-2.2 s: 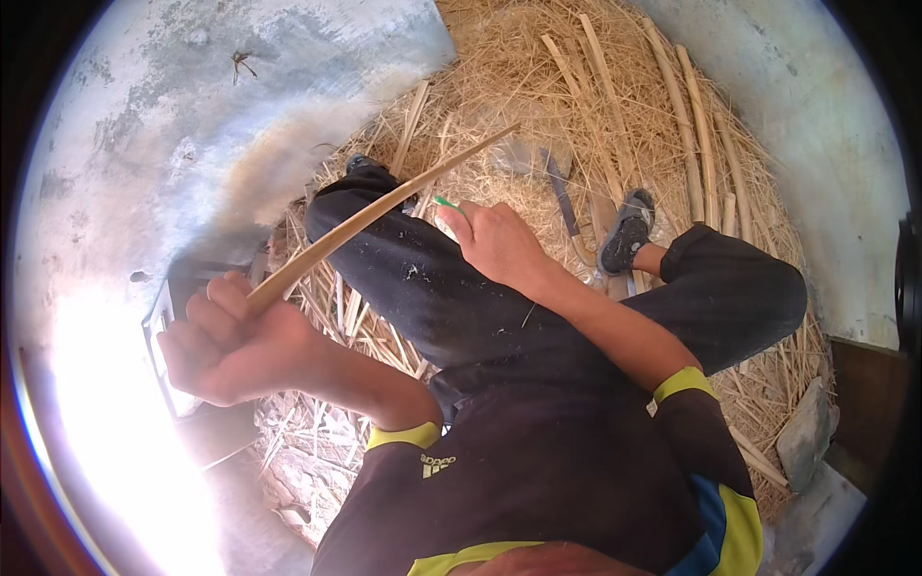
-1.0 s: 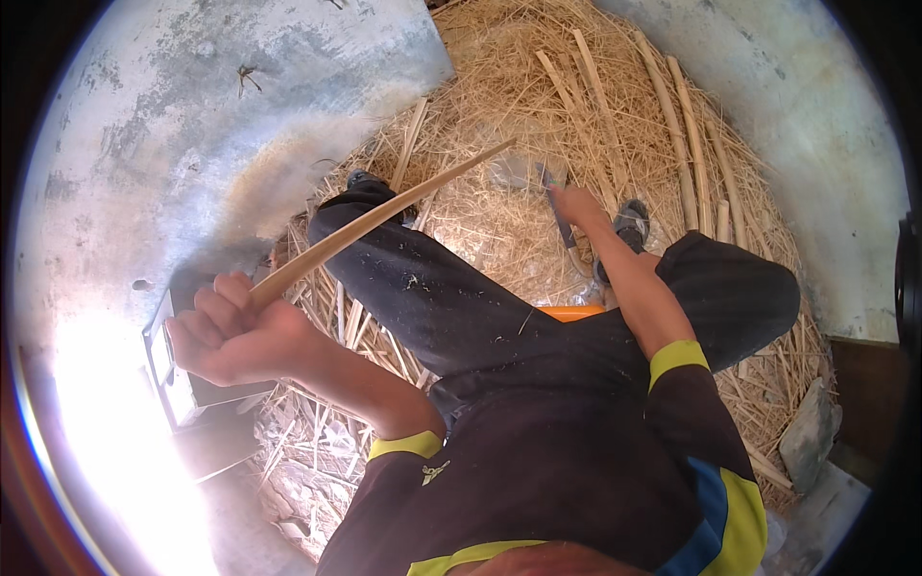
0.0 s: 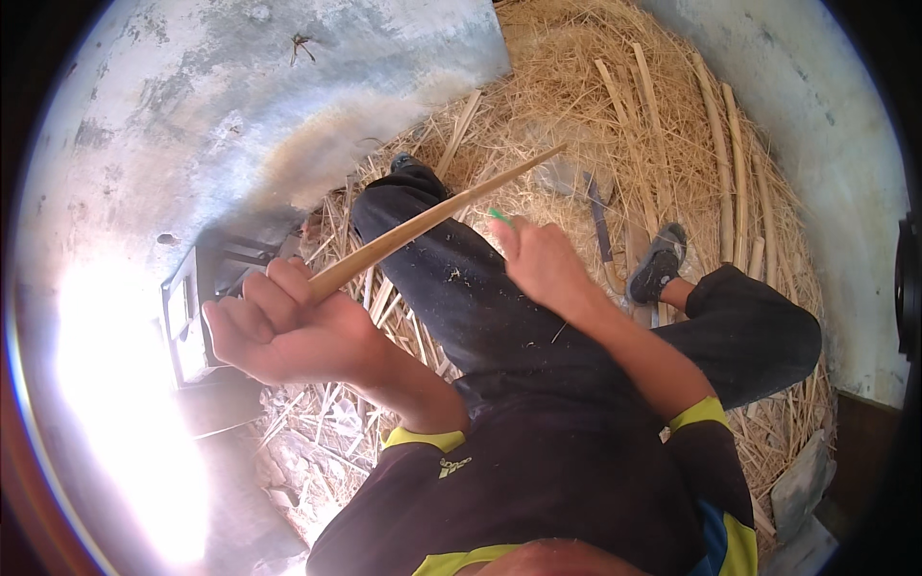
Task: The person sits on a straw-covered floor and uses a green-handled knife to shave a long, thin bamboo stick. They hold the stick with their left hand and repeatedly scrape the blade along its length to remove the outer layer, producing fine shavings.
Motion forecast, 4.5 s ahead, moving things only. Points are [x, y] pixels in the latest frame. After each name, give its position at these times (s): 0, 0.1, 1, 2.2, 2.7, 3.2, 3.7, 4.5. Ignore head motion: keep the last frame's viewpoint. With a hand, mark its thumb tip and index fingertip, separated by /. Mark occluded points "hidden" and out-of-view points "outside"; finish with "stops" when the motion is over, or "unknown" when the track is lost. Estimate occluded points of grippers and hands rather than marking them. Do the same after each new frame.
long thin bamboo stick: [426, 220] [427, 225] [438, 227] [435, 219] [434, 215] [431, 210] [440, 217] [465, 229]
green-handled utility knife: [498, 216] [492, 224] [485, 233] [498, 217] [529, 192] [607, 208] [491, 209] [477, 270]
left hand: [214, 308]/[264, 347] [212, 309]/[264, 348] [219, 323]/[277, 357] [210, 308]/[260, 346] [215, 314]/[257, 350] [213, 292]/[259, 333] [210, 320]/[266, 350] [285, 385]/[304, 379]
right hand: [491, 218]/[510, 235] [494, 234]/[513, 248] [492, 238]/[508, 246] [497, 227]/[515, 238] [530, 197]/[547, 221] [603, 212]/[610, 227] [496, 222]/[504, 239] [481, 282]/[507, 285]

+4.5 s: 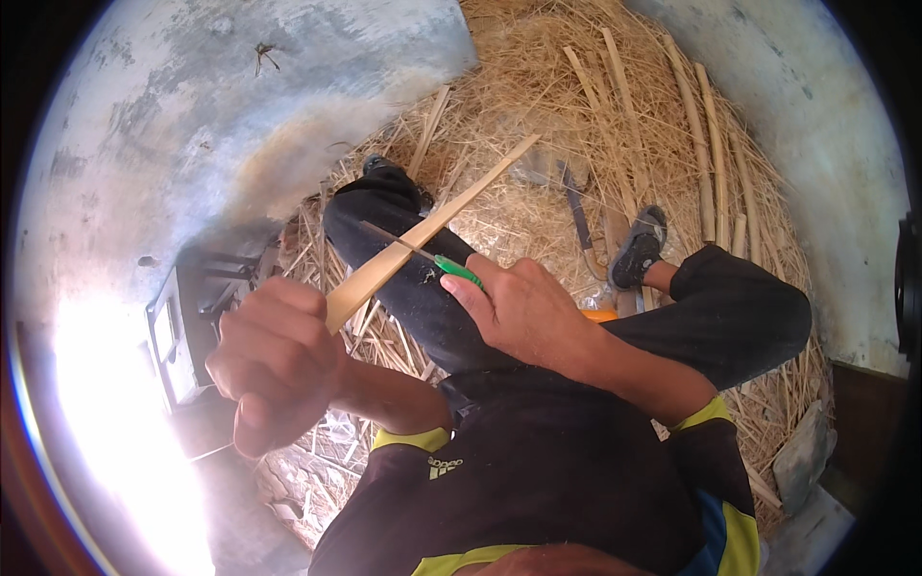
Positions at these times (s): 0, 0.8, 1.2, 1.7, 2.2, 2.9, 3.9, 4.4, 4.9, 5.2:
long thin bamboo stick: [428, 228] [433, 232] [432, 226] [424, 221] [424, 213] [417, 217] [419, 205] [417, 209] [410, 215] [404, 219]
green-handled utility knife: [449, 266] [481, 259] [458, 281] [535, 222] [499, 236] [447, 248] [494, 199] [460, 226] [429, 254] [428, 253]
left hand: [257, 404]/[280, 394] [264, 396]/[296, 390] [277, 409]/[284, 391] [239, 377]/[271, 371] [226, 349]/[259, 357] [221, 340]/[255, 362] [182, 323]/[239, 360] [203, 313]/[234, 361] [213, 360]/[230, 377] [228, 374]/[239, 385]
right hand: [455, 279]/[482, 279] [480, 277]/[500, 286] [457, 302]/[484, 303] [525, 228]/[543, 237] [497, 248]/[515, 259] [449, 265]/[471, 267] [485, 207]/[507, 239] [460, 235]/[487, 263] [438, 258]/[472, 273] [430, 268]/[462, 276]

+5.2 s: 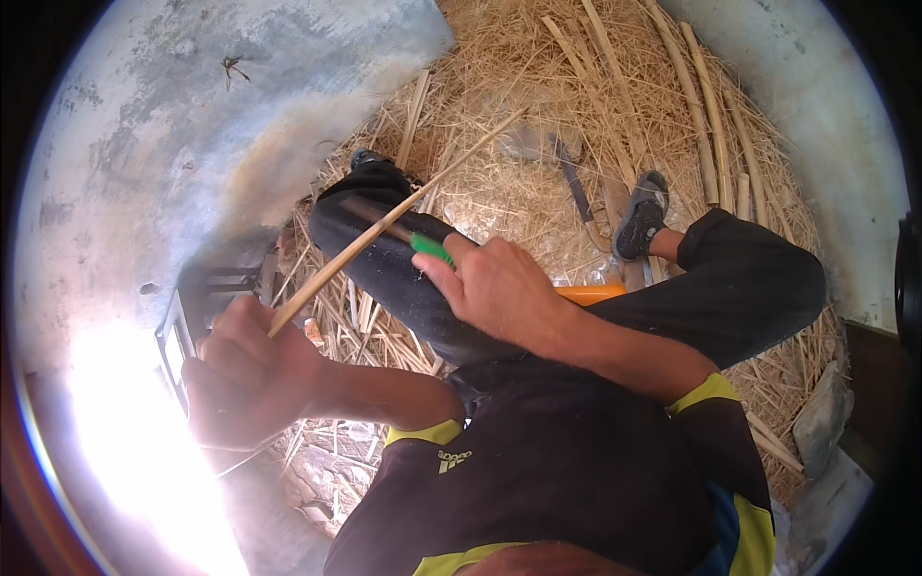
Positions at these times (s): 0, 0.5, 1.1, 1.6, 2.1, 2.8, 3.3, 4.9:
long thin bamboo stick: [390, 217] [423, 199] [419, 236] [409, 210] [430, 221] [411, 214] [397, 210] [365, 217]
green-handled utility knife: [425, 245] [454, 222] [449, 247] [450, 260] [484, 239] [477, 213] [462, 204] [468, 177]
left hand: [225, 403]/[240, 408] [253, 390]/[263, 399] [254, 407]/[269, 407] [208, 370]/[245, 385] [266, 448]/[281, 425] [247, 383]/[265, 391] [194, 361]/[235, 384] [181, 350]/[233, 371]
right hand: [428, 262]/[463, 265] [458, 238]/[490, 252] [450, 262]/[481, 256] [450, 284]/[483, 286] [475, 257]/[507, 264] [472, 224]/[498, 235] [464, 211]/[487, 230] [463, 183]/[488, 211]

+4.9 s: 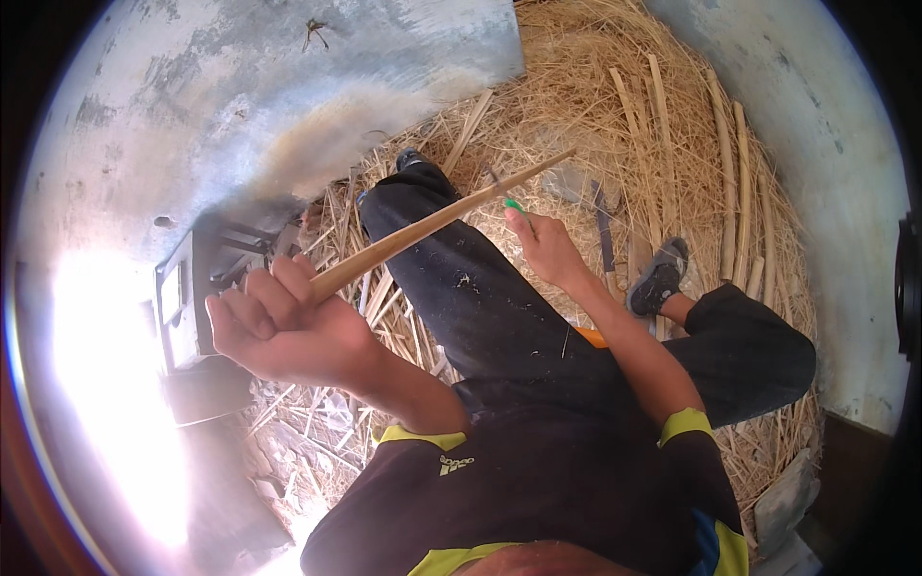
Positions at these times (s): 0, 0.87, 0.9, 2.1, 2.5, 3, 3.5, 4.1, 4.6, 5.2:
long thin bamboo stick: [436, 220] [427, 223] [428, 220] [432, 234] [436, 243] [446, 243] [443, 255] [448, 249] [514, 296] [475, 254]
green-handled utility knife: [513, 206] [530, 201] [538, 202] [496, 227] [509, 235] [483, 266] [523, 239] [495, 249] [439, 267] [387, 287]
left hand: [210, 302]/[262, 337] [209, 302]/[263, 336] [209, 302]/[263, 335] [219, 315]/[276, 340] [227, 325]/[284, 345] [227, 331]/[288, 355] [228, 333]/[290, 359] [228, 332]/[288, 358] [417, 470]/[406, 297] [319, 262]/[354, 236]
right hand: [509, 211]/[522, 241] [523, 206]/[539, 235] [526, 204]/[542, 233] [501, 252]/[500, 240] [517, 264]/[517, 242] [493, 296]/[511, 285] [525, 257]/[540, 249] [505, 275]/[519, 262] [473, 346]/[459, 319] [618, 556]/[603, 567]

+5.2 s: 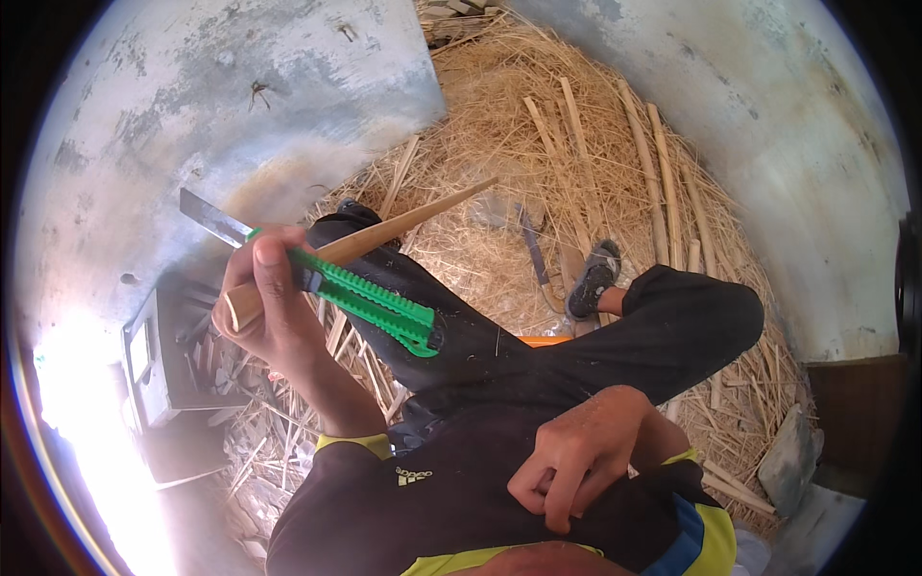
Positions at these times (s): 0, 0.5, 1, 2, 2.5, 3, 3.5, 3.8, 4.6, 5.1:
long thin bamboo stick: [367, 239] [370, 230] [384, 224] [389, 219] [390, 217] [351, 217] [371, 197] [393, 223] [378, 253] [384, 258]
green-handled utility knife: [307, 268] [294, 247] [264, 247] [244, 256] [278, 257] [435, 184] [430, 251] [432, 267] [408, 316] [407, 325]
left hand: [260, 247]/[284, 235] [254, 230]/[258, 219] [201, 235]/[218, 217] [184, 245]/[193, 234] [221, 242]/[229, 228] [280, 310]/[314, 193] [198, 241]/[248, 241] [225, 290]/[259, 288] [248, 305]/[272, 304] [282, 337]/[289, 344]
right hand: [580, 522]/[564, 533] [622, 530]/[604, 525] [570, 515]/[551, 455] [565, 503]/[456, 410] [498, 441]/[458, 362] [456, 284]/[440, 273] [462, 291]/[460, 261] [446, 307]/[451, 272] [423, 345]/[437, 325] [420, 352]/[438, 336]

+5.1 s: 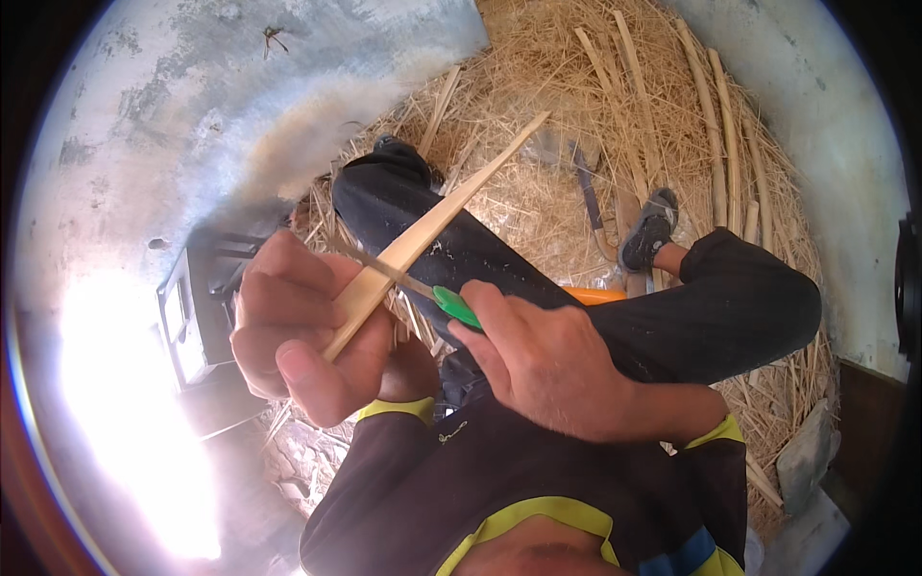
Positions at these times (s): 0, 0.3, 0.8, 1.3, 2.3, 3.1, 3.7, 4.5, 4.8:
long thin bamboo stick: [421, 233] [424, 231] [431, 221] [418, 212] [393, 202] [402, 205] [410, 204] [413, 217] [414, 212]
green-handled utility knife: [451, 302] [458, 293] [471, 276] [494, 241] [448, 241] [470, 239] [486, 221] [450, 267] [460, 263]
left hand: [292, 349]/[306, 345] [302, 334]/[312, 321] [288, 306]/[304, 326] [247, 249]/[291, 280] [243, 245]/[274, 289] [287, 252]/[286, 298] [281, 249]/[273, 294] [301, 281]/[276, 298] [286, 268]/[270, 293]
right hand: [466, 335]/[488, 317] [472, 320]/[492, 307] [479, 305]/[495, 286] [492, 281]/[510, 265] [453, 273]/[475, 257] [478, 276]/[500, 260] [490, 245]/[511, 234] [464, 289]/[491, 282] [471, 284]/[494, 276]

